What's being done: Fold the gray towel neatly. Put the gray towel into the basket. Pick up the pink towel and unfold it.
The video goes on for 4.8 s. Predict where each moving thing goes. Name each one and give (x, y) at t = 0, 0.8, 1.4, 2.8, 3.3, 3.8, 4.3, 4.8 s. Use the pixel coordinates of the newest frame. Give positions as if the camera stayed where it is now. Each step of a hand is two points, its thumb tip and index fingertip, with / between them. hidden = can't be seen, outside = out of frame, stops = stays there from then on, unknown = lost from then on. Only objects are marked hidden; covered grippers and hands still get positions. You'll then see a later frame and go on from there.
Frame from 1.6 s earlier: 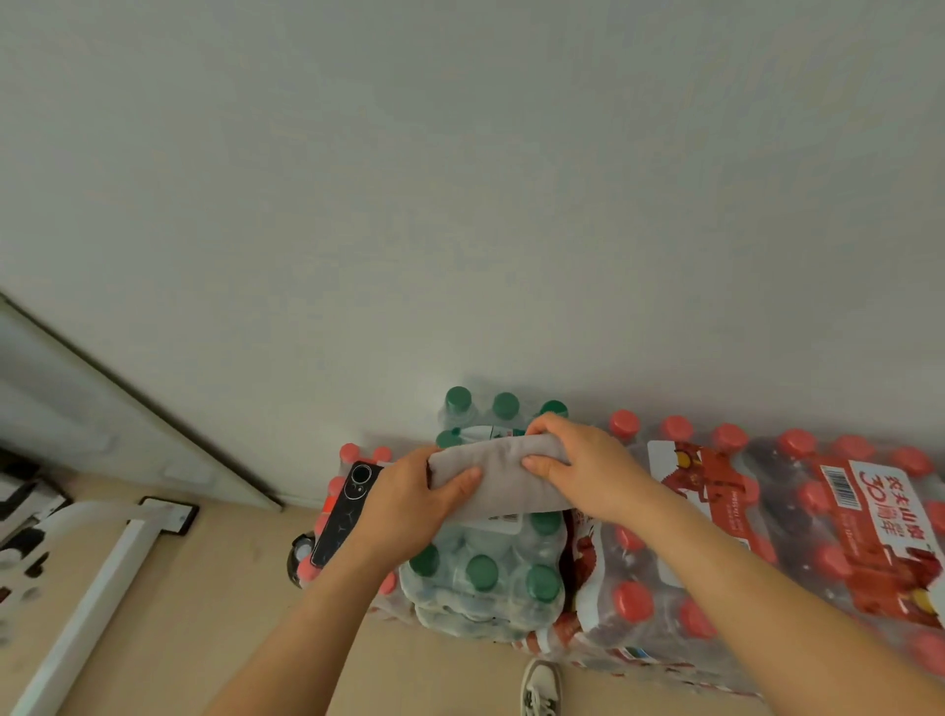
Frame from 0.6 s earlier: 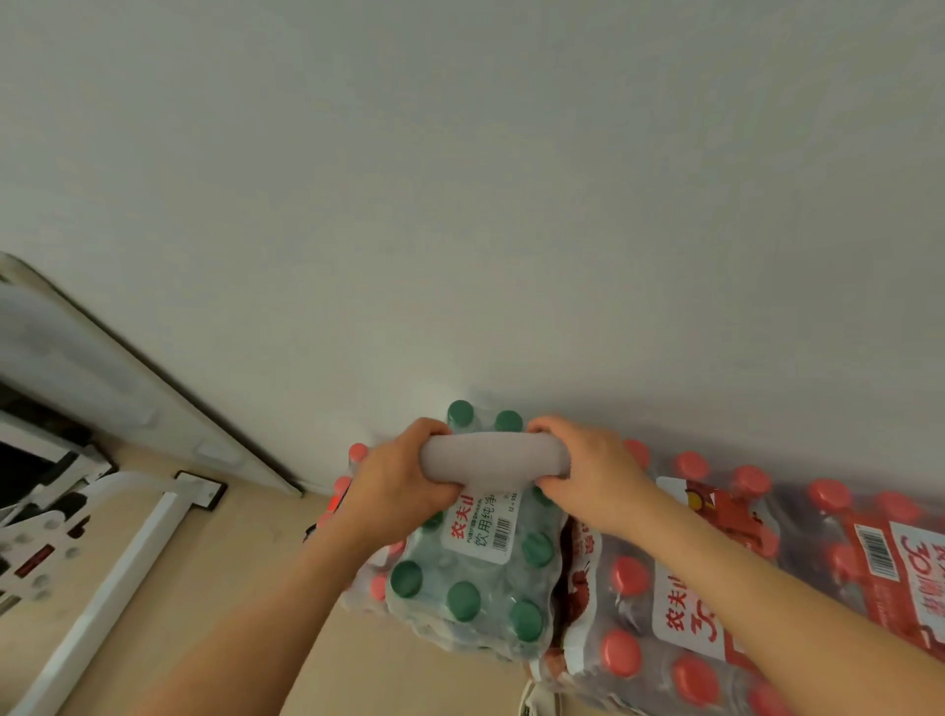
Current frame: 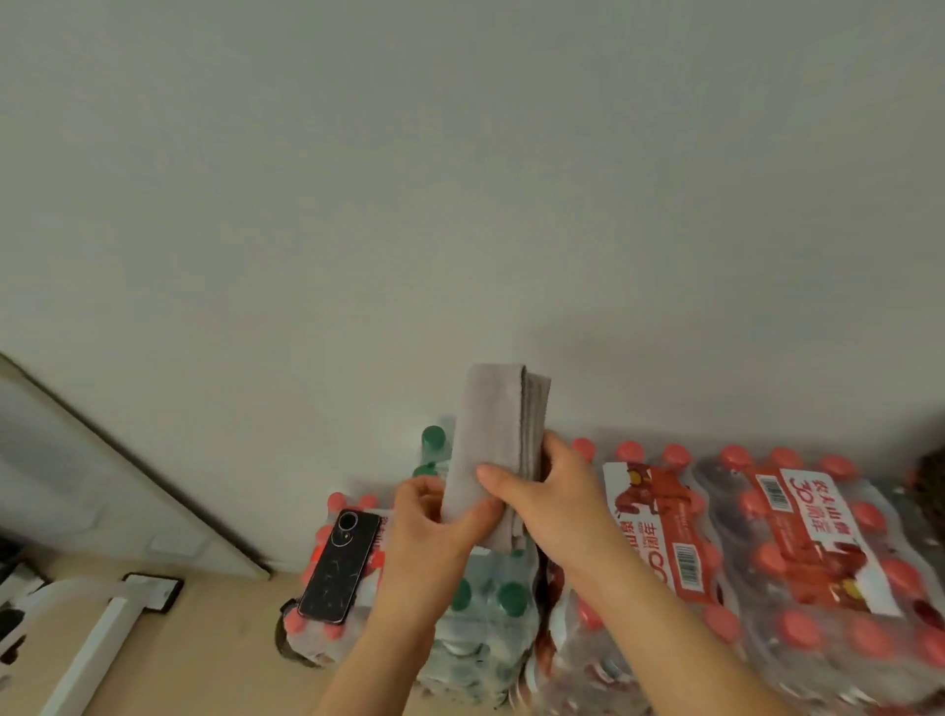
gray towel: (498, 443) (912, 638) outside outside outside outside stops
left hand: (508, 489)/(458, 476) (921, 648)/(906, 593) outside outside outside outside outside unknown
right hand: (475, 466)/(494, 437) outside outside outside outside outside outside unknown

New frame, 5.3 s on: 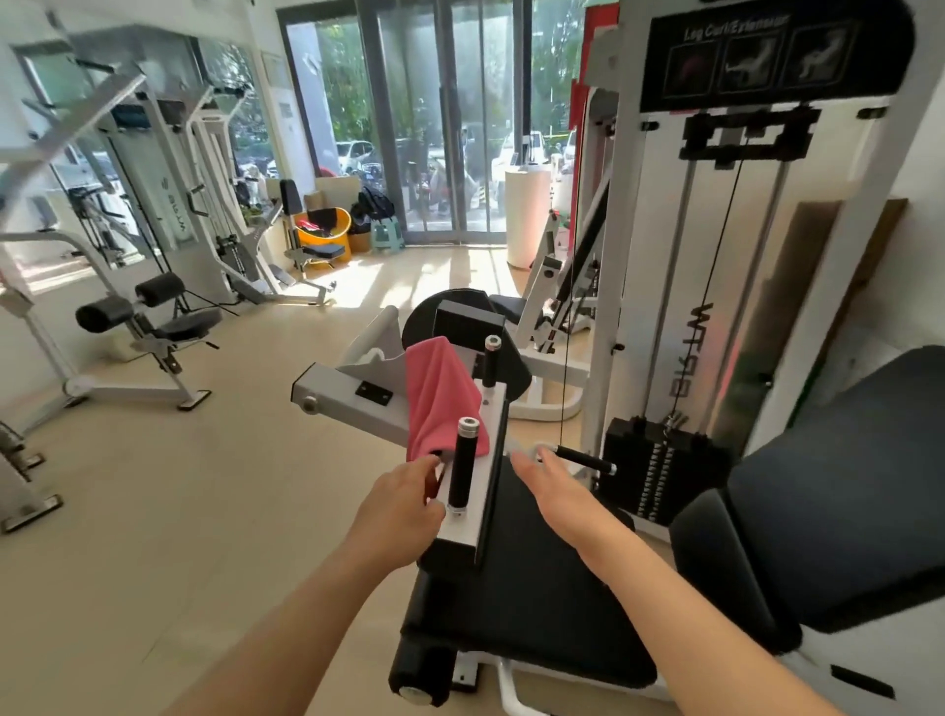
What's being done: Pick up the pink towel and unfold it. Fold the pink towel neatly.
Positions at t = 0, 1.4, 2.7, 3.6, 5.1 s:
left hand: (440, 493)/(441, 454) (453, 289)/(473, 283) unknown
right hand: (513, 444)/(541, 434) (453, 319)/(441, 279) unknown

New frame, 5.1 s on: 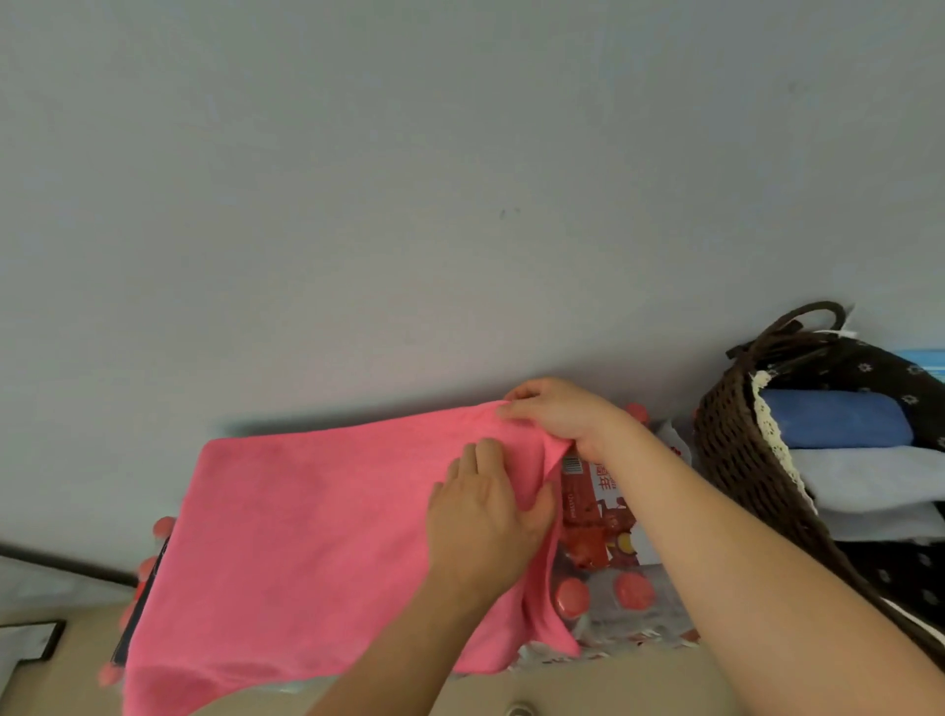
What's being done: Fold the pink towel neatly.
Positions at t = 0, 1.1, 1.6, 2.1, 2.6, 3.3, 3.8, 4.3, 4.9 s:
pink towel: (347, 546) (399, 547) (365, 537) (235, 575) (261, 560) (197, 568) (169, 574) (141, 587) (124, 556)
left hand: (551, 481)/(505, 479) (700, 567)/(702, 534) (385, 579)/(430, 546) outside/(82, 618) (168, 480)/(185, 481) (182, 433)/(198, 442) (159, 417)/(179, 416) (139, 431)/(153, 438) outside
right hand: (495, 414)/(499, 416) (655, 381)/(640, 369) (475, 384)/(474, 385) (208, 400)/(215, 402) (218, 446)/(227, 424) (212, 434)/(179, 443) (177, 429)/(157, 429) (151, 441)/(147, 427) (315, 490)/(309, 430)

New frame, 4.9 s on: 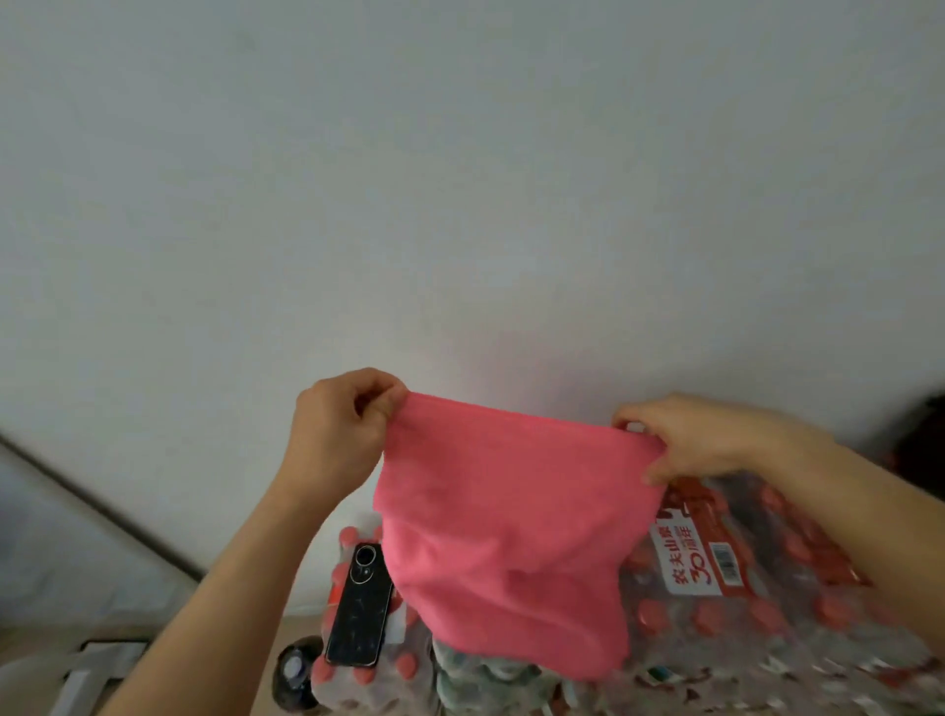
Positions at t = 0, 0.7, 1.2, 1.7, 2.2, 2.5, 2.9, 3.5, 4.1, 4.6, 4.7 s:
pink towel: (514, 524) (651, 531) outside (575, 578) (586, 539) (601, 538) (477, 494) (291, 688) (403, 496) (529, 530) (536, 547)
left hand: (392, 392)/(407, 402) (459, 471)/(498, 475) (614, 589)/(702, 624) (424, 591)/(448, 566) (432, 550)/(432, 544) (472, 494)/(470, 500) (394, 391)/(396, 396) outside (105, 472)/(114, 484) (398, 597)/(405, 598) (406, 637)/(414, 643)
right hand: (640, 486)/(612, 438) (832, 486)/(832, 464) outside (549, 431)/(540, 434) (465, 547)/(469, 478) (487, 534)/(493, 492) (550, 470)/(534, 445) (466, 475)/(453, 481) (537, 313)/(518, 305) (679, 552)/(662, 526) (684, 599)/(668, 574)

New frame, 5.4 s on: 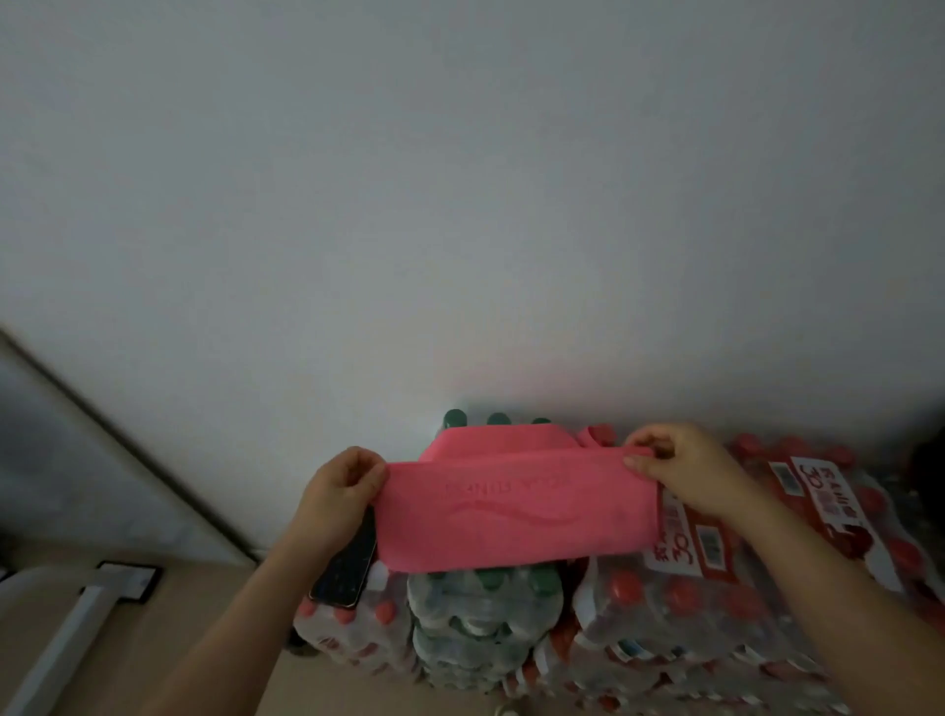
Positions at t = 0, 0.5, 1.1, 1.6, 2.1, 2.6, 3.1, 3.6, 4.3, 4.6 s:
pink towel: (517, 502) (509, 483) (500, 489) (511, 466) (471, 527) (367, 706) (340, 629) (458, 675) (580, 555) (578, 503)
left hand: (382, 470)/(386, 479) (398, 440)/(402, 450) (434, 450)/(422, 455) (427, 430)/(439, 421) (409, 416)/(428, 401) (329, 451)/(337, 438) (259, 523)/(207, 523) (411, 447)/(377, 438) (455, 332)/(438, 339) (448, 461)/(441, 478)
right hand: (624, 467)/(621, 461) (597, 426)/(591, 417) (427, 420)/(419, 425) (433, 412)/(416, 406) (436, 420)/(415, 412) (362, 470)/(348, 463) (406, 381)/(417, 386) (448, 420)/(447, 405) (702, 559)/(678, 531) (658, 429)/(649, 418)

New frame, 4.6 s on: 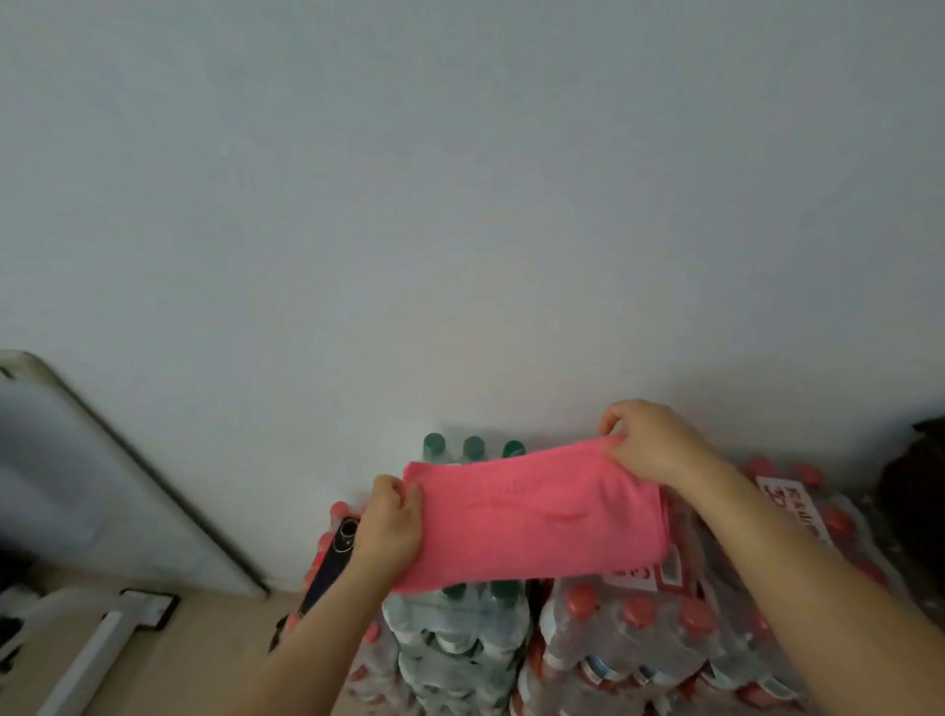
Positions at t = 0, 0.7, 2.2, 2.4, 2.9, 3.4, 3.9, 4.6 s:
pink towel: (532, 517) (440, 520) (433, 572) (437, 558) (442, 557) (442, 557) (444, 560) (440, 400)
left hand: (412, 477)/(408, 493) (324, 514)/(328, 507) (417, 620)/(391, 619) (403, 534)/(398, 539) (405, 498)/(400, 502) (403, 496)/(398, 504) (409, 507)/(400, 490) (394, 436)/(406, 408)
right hand: (608, 448)/(601, 437) (436, 534)/(425, 484) (464, 602)/(462, 603) (467, 531)/(462, 524) (477, 489)/(479, 496) (470, 491)/(473, 478) (472, 501)/(472, 485) (486, 404)/(481, 396)

